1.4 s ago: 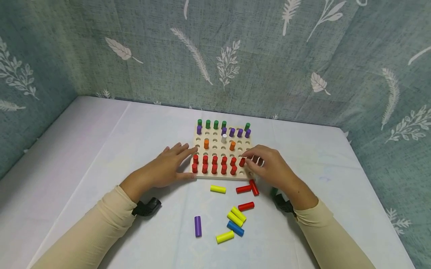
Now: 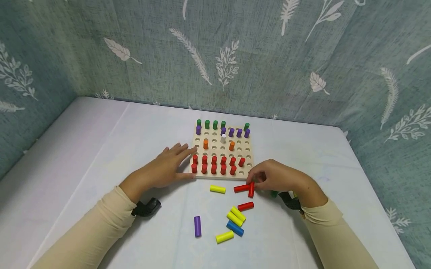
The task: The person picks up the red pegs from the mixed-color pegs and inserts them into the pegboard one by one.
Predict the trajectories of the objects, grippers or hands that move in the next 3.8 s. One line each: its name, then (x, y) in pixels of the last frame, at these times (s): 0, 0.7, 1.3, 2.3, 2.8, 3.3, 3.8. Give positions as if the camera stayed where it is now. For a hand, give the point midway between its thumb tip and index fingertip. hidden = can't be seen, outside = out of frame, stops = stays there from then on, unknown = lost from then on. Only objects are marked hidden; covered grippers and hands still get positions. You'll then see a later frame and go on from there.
red peg: (251, 190) (247, 189) (247, 173) (251, 162) stops
right hand: (245, 186) (244, 188) (244, 176) (244, 163) stops

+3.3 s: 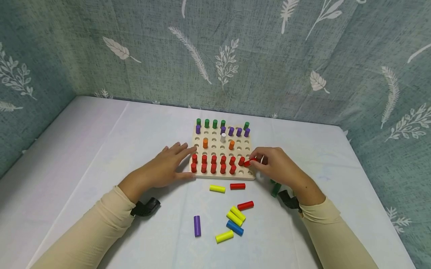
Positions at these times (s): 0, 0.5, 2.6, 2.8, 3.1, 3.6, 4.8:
right hand: (243, 163) (242, 162) (243, 163) (243, 163) (242, 164) (241, 163) (237, 171)

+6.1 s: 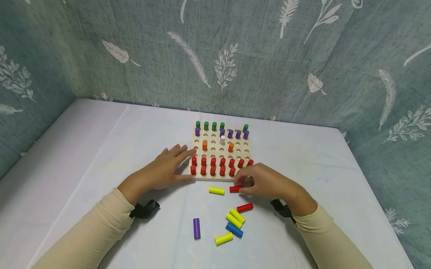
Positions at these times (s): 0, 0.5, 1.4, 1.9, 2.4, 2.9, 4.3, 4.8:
red peg: (237, 189) (237, 194) (237, 188) (239, 183) stops

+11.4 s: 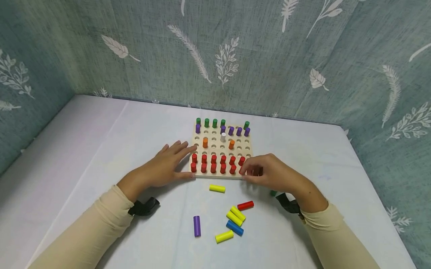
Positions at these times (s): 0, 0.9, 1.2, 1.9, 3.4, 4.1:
red peg: (245, 205) (244, 206) (244, 206) (243, 199) (252, 169) (252, 169)
right hand: (237, 178) (237, 203) (238, 204) (236, 201) (245, 170) (245, 170)

